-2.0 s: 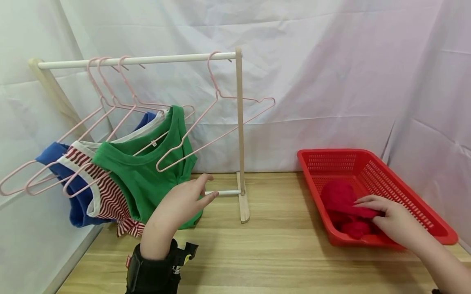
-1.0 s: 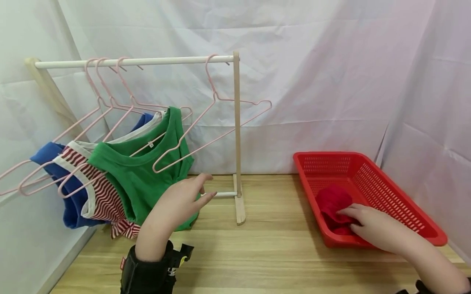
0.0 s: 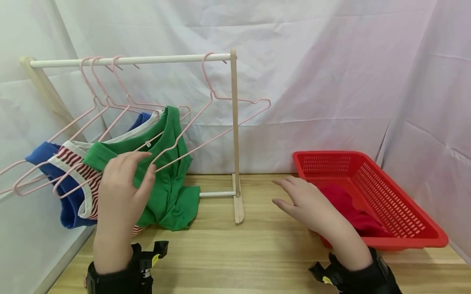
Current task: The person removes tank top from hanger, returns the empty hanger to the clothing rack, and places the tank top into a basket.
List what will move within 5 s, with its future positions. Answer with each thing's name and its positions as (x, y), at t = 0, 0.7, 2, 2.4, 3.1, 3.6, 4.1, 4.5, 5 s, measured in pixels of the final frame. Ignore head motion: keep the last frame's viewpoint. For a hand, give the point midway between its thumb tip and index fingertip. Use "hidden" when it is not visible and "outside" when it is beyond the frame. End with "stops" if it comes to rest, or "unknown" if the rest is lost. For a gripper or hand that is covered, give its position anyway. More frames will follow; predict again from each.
green tank top: (162, 180) (162, 180) (156, 174) (154, 175) (153, 179) (155, 178) (151, 178) (149, 178) (153, 176)
pink wire hanger: (125, 126) (125, 126) (133, 127) (131, 127) (132, 128) (136, 126) (130, 126) (126, 123) (128, 120)
left hand: (149, 160) (106, 157) (105, 172) (107, 173) (104, 178) (99, 177) (88, 179) (84, 180) (87, 175)
right hand: (275, 193) (267, 189) (266, 195) (265, 196) stops

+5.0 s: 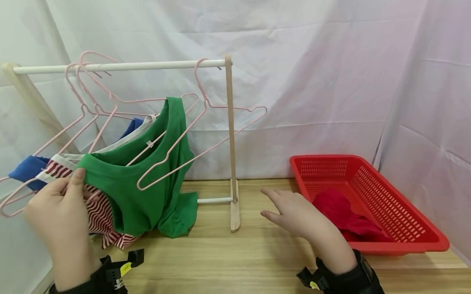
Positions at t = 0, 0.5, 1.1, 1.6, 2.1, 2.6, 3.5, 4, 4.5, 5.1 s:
green tank top: (144, 180) (148, 179) (160, 190) (164, 194) (156, 201) (156, 197) (154, 205) (153, 212) (161, 222) (181, 225)
pink wire hanger: (121, 125) (124, 121) (156, 136) (161, 148) (145, 153) (145, 147) (138, 159) (141, 173) (165, 188) (184, 191)
left hand: (79, 181) (78, 180) (93, 182) (98, 186) (79, 193) (84, 189) (76, 207) (73, 223) (96, 229) (125, 223)
right hand: (262, 204) (261, 205) (261, 205) (260, 205) (262, 204) (264, 202) (276, 207) (274, 206) (272, 201) (262, 200)

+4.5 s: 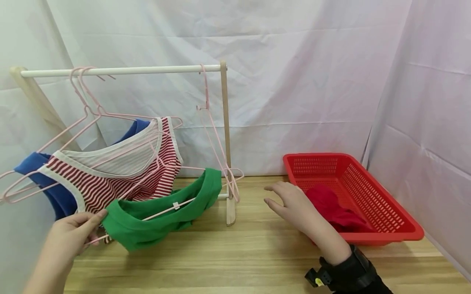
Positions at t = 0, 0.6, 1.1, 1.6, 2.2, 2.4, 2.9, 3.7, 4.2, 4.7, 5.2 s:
green tank top: (162, 216) (180, 219) (188, 221) (195, 226) (203, 227) (205, 226) (208, 226) (211, 227) (210, 222) stops
pink wire hanger: (165, 185) (183, 187) (196, 192) (207, 196) (217, 202) (221, 203) (228, 202) (229, 192) (230, 188) (241, 187) (248, 189)
left hand: (101, 222) (128, 217) (139, 218) (151, 219) (161, 223) (163, 224) (169, 221) (170, 212) (166, 214) (173, 214) (181, 214)
right hand: (265, 196) (256, 195) (253, 193) (256, 199) (265, 211) (268, 213) (273, 215) (278, 203) (277, 190) (264, 185) (258, 185)

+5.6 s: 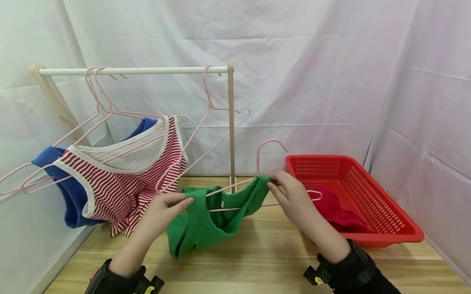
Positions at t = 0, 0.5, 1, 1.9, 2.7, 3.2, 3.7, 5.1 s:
green tank top: (213, 219) (220, 213) (223, 212) (221, 223) (219, 223) (218, 223) (219, 223) (222, 224)
pink wire hanger: (255, 187) (276, 184) (281, 182) (262, 190) (249, 189) (224, 181) (217, 182) (200, 178)
left hand: (191, 203) (177, 196) (174, 194) (202, 212) (189, 206) (162, 199) (152, 204) (138, 208)
right hand: (265, 184) (284, 182) (290, 181) (272, 186) (266, 187) (271, 185) (275, 185) (286, 186)

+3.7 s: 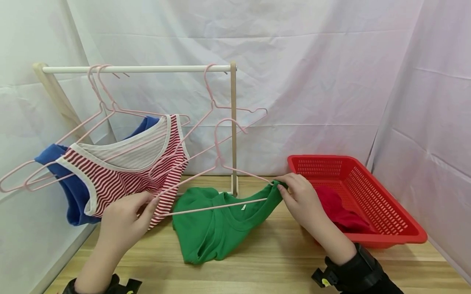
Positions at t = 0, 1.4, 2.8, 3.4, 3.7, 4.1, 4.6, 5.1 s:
pink wire hanger: (219, 181) (202, 176) (163, 146) (122, 144) (111, 147) (121, 143) (151, 135) (171, 123)
left hand: (154, 202) (140, 206) (116, 195) (92, 198) (84, 201) (89, 195) (117, 179) (135, 162)
right hand: (277, 185) (288, 186) (277, 201) (272, 204) (270, 205) (268, 201) (260, 197) (250, 198)

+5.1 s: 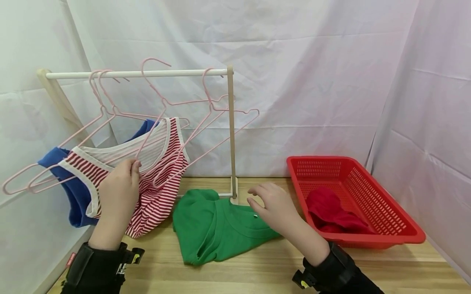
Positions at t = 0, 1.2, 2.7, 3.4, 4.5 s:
pink wire hanger: (170, 126) (189, 131) stops
left hand: (134, 164) (147, 157) (170, 166) (214, 197) (211, 218)
right hand: (248, 199) (244, 200) (243, 197) (239, 201) (228, 222)

